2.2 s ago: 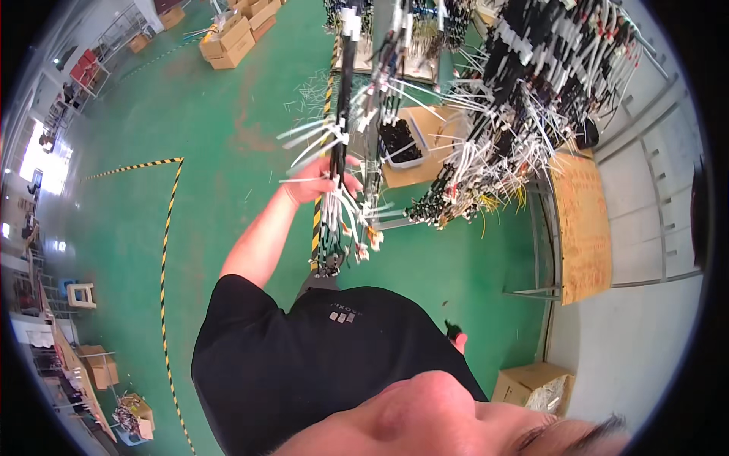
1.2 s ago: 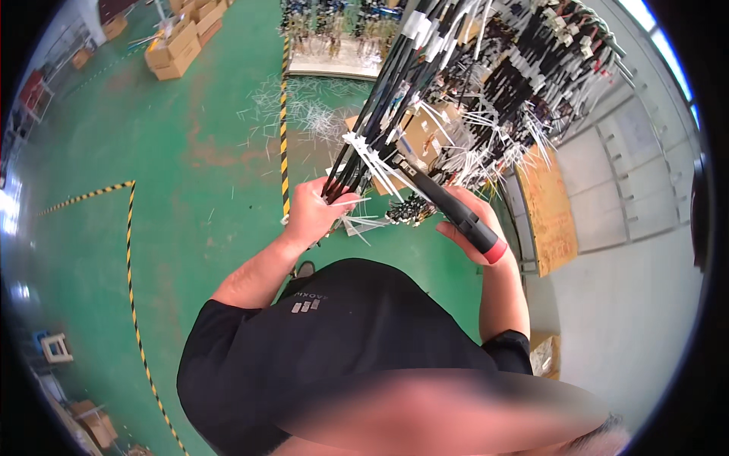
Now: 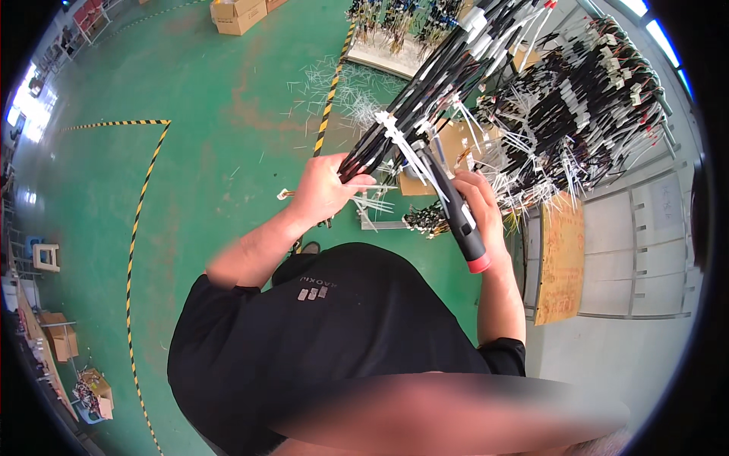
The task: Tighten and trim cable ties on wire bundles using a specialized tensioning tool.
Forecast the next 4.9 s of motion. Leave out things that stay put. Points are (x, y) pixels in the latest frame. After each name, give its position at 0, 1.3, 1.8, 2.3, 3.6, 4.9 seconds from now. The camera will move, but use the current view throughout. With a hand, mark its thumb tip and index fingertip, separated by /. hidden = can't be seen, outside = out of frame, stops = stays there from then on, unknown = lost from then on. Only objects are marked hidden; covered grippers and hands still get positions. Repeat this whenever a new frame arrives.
black cable tie gun with red cap: (458, 214) (467, 216) (451, 219) (471, 207) (470, 198) (410, 156)
left hand: (373, 179)/(360, 178) (366, 172)/(361, 170) (364, 173)/(359, 159) (360, 172)/(356, 161) (353, 163)/(352, 144) (340, 207)/(346, 167)
right hand: (447, 208)/(454, 182) (436, 223)/(440, 187) (437, 210)/(447, 201) (443, 212)/(451, 174) (443, 214)/(446, 173) (380, 180)/(372, 151)

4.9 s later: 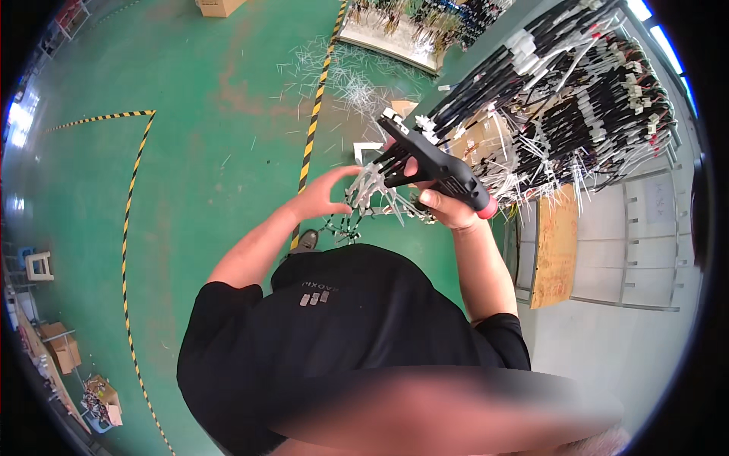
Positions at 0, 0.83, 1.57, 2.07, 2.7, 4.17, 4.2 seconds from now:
black cable tie gun with red cap: (447, 173) (410, 231) (399, 231) (392, 255) (416, 249) (378, 228) (377, 228)
black wire bundle with white ties: (419, 125) (374, 96) (338, 97) (365, 114) (350, 102) (333, 93) (330, 93)
left hand: (355, 210)/(359, 167) (293, 162)/(302, 175) (302, 213)/(301, 209) (341, 233)/(338, 223) (305, 221)/(305, 221) (271, 218)/(279, 212) (271, 218)/(279, 211)
right hand: (416, 199)/(405, 165) (383, 233)/(384, 206) (373, 249)/(366, 225) (365, 279)/(359, 248) (396, 251)/(393, 225) (354, 235)/(340, 208) (354, 234)/(341, 208)

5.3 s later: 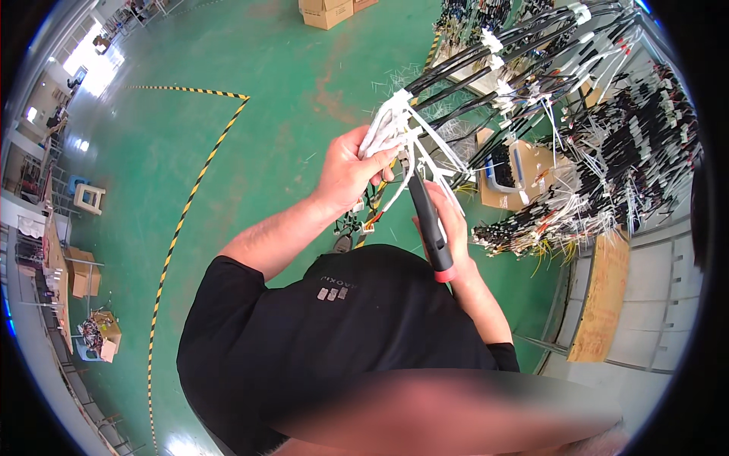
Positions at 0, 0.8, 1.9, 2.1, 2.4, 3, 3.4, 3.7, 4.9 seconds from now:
black cable tie gun with red cap: (431, 226) (446, 222) (491, 188) (486, 199) (473, 209) (461, 206) (459, 205) (464, 204) (476, 214)
black wire bundle with white ties: (461, 71) (448, 61) (450, 82) (456, 88) (460, 90) (464, 95) (465, 95) (461, 96) (457, 103)
left hand: (393, 150)/(395, 143) (381, 134)/(385, 130) (376, 179)/(402, 162) (394, 181)/(406, 169) (404, 191)/(411, 178) (412, 184)/(407, 183) (413, 182)/(410, 180) (415, 176)/(411, 176) (415, 186)/(411, 185)
right hand: (416, 218)/(424, 190) (431, 207)/(446, 187) (474, 206)/(462, 158) (458, 211)/(460, 169) (441, 213)/(450, 175) (428, 219)/(435, 170) (429, 214)/(435, 172) (433, 212)/(437, 169) (452, 225)/(454, 197)

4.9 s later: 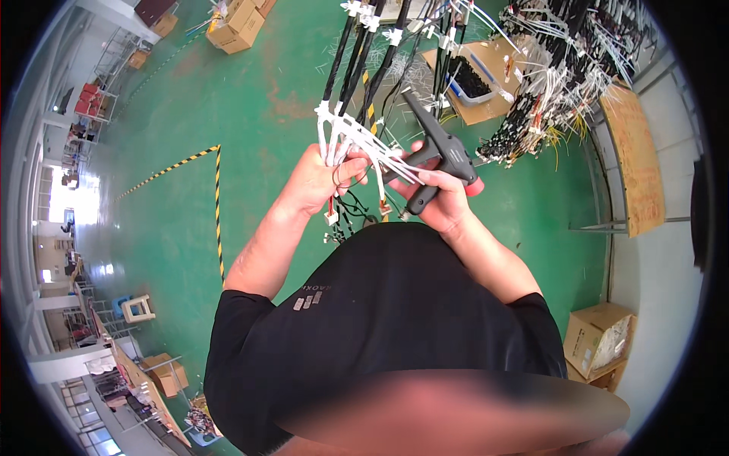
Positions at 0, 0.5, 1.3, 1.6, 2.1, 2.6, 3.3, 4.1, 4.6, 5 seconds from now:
black cable tie gun with red cap: (444, 152) (426, 151) (429, 144) (425, 139) (448, 136) (505, 152) (456, 171) (477, 187) (492, 201) (479, 205)
black wire bundle with white ties: (358, 55) (354, 59) (396, 69) (394, 64) (399, 63) (354, 53) (417, 64) (413, 65) (408, 62) (406, 53)
left hand: (364, 160)/(364, 160) (367, 159)/(372, 157) (390, 167)/(392, 168) (384, 161)/(385, 166) (380, 170)/(383, 161) (340, 142)/(345, 129) (422, 150)/(424, 147) (423, 163)/(421, 160) (397, 162)/(394, 153) (391, 157)/(387, 149)
right hand: (423, 177)/(413, 146) (397, 178)/(388, 164) (405, 169)/(389, 160) (406, 175)/(392, 169) (415, 148)/(416, 139) (462, 168)/(469, 151) (424, 180)/(428, 169) (442, 200)/(444, 172) (483, 206)/(472, 181) (475, 208)/(464, 183)

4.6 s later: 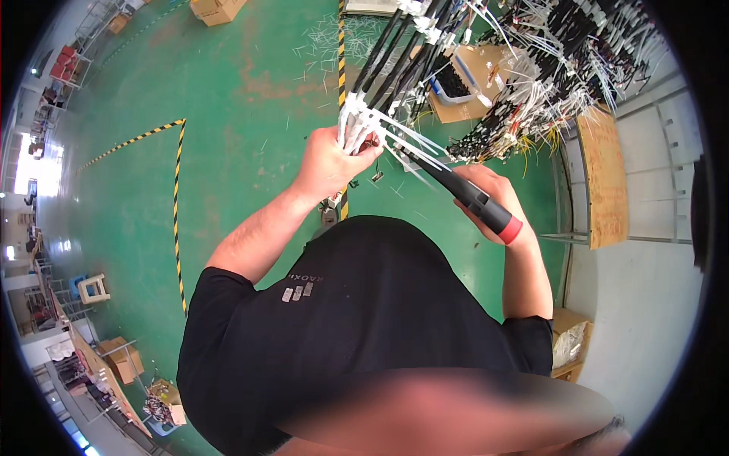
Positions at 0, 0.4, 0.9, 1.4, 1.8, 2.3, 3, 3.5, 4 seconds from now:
black cable tie gun with red cap: (469, 198) (458, 201) (434, 209) (445, 214) (470, 186) (476, 178) (433, 158) (415, 147) (402, 132)
black wire bundle with white ties: (404, 51) (406, 42) (409, 45) (409, 46) (394, 39) (402, 40) (390, 24) (362, 14) (362, 11)
left hand: (377, 149)/(375, 140) (373, 143)/(369, 135) (373, 143)/(368, 138) (369, 156)/(368, 147) (357, 139)/(360, 138) (354, 132)/(359, 126) (340, 127)/(328, 103) (304, 99)/(310, 103) (304, 96)/(298, 94)
right hand: (460, 202)/(451, 176) (454, 203)/(445, 177) (438, 204)/(431, 176) (442, 209)/(447, 196) (461, 183)/(467, 156) (449, 184)/(451, 148) (417, 162)/(419, 132) (404, 149)/(397, 111) (384, 151)/(374, 110)

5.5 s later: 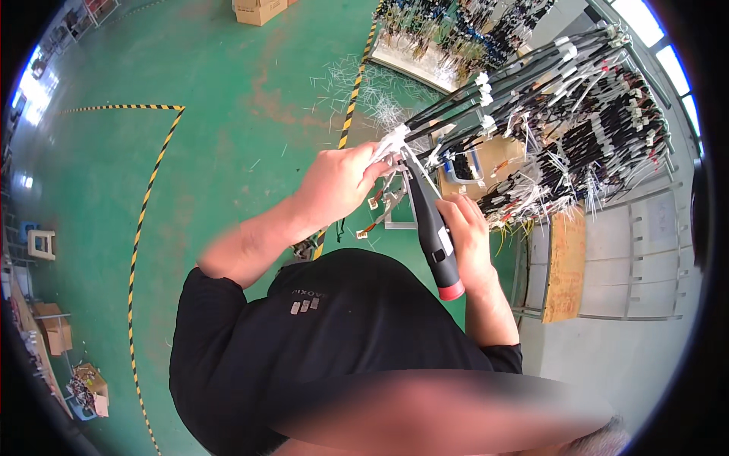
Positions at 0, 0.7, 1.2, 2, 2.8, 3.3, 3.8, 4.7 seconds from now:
black cable tie gun with red cap: (433, 235) (475, 222) (454, 228) (471, 241) (455, 238) (466, 230) (484, 227) (509, 148)
black wire bundle with white ties: (465, 109) (458, 104) (468, 108) (460, 106) (462, 102) (441, 90) (431, 91) (380, 68)
left hand: (382, 165)/(381, 157) (378, 154)/(382, 149) (382, 163)/(380, 152) (390, 166)/(388, 143) (388, 165)/(375, 140) (374, 152)/(376, 125) (375, 140)/(380, 121) (364, 116)/(352, 106)
right hand: (434, 229)/(437, 207) (451, 232)/(453, 202) (439, 229)/(445, 197) (448, 246)/(453, 212) (435, 236)/(443, 215) (446, 218)/(462, 196) (461, 220)/(471, 208) (497, 151)/(495, 135)

